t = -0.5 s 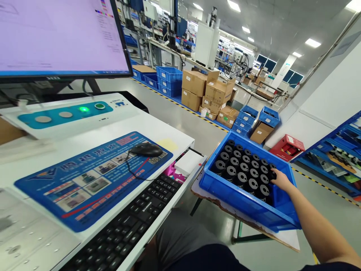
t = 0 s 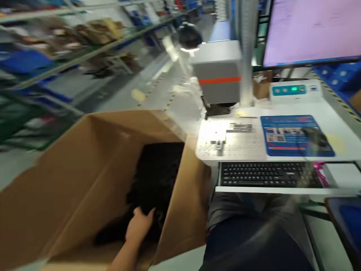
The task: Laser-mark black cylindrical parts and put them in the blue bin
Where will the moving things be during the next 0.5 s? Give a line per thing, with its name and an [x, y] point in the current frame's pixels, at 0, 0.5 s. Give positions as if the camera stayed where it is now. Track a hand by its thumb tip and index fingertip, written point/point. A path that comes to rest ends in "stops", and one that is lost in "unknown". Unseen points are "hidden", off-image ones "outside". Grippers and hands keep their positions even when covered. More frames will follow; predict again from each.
black cylindrical part: [146, 210] [166, 211]
left hand: [157, 201]/[146, 204] [171, 215]/[168, 197]

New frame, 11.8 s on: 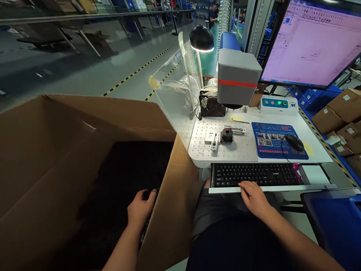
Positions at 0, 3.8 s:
black cylindrical part: [148, 195] [203, 211]
left hand: [154, 189]/[147, 191] [212, 222]/[204, 198]
right hand: [243, 190]/[238, 185] [250, 213]/[246, 192]

